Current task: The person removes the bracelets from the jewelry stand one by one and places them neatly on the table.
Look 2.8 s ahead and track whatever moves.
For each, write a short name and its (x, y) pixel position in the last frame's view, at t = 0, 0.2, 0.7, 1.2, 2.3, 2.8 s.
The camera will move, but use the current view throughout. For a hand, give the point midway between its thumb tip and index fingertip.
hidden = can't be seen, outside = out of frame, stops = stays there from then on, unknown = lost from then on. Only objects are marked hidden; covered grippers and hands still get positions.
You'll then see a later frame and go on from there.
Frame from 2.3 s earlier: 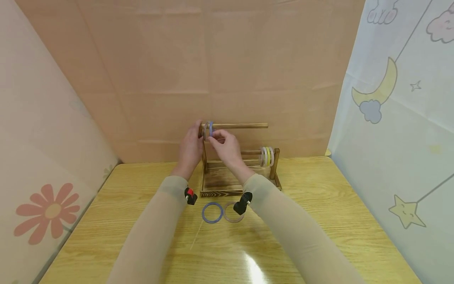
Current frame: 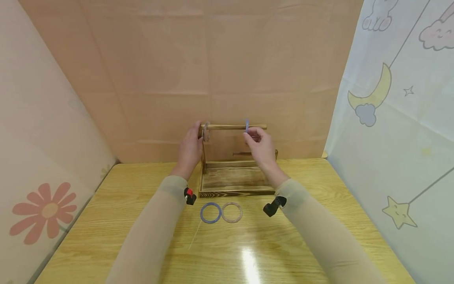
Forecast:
blue bracelet: (247, 128) (251, 128) (259, 128) (266, 130) (269, 141) (263, 157)
right hand: (248, 133) (252, 133) (260, 134) (267, 135) (277, 145) (275, 158)

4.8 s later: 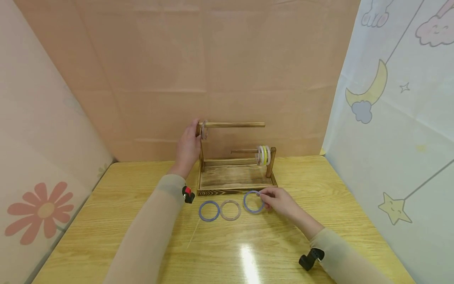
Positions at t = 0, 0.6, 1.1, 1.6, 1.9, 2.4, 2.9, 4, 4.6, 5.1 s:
right hand: (263, 198) (263, 201) (261, 203) (259, 204) (259, 205) (259, 205) (261, 203) (242, 169) (229, 150) (218, 138)

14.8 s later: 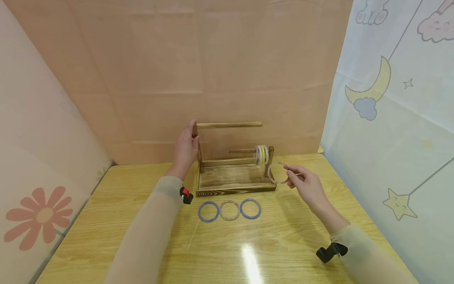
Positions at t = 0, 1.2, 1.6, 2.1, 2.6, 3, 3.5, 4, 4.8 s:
translucent gray bracelet: (278, 173) (271, 200) (271, 204) stops
right hand: (291, 170) (281, 195) (280, 199) (280, 202) (280, 202) (280, 202) (281, 202) (281, 202) (277, 181)

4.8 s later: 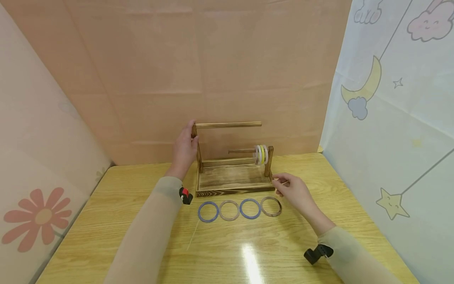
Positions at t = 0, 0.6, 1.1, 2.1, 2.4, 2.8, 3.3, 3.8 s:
right hand: (277, 181) (267, 166) (262, 161) (261, 159) (259, 158) (260, 158) (258, 157) (253, 155)

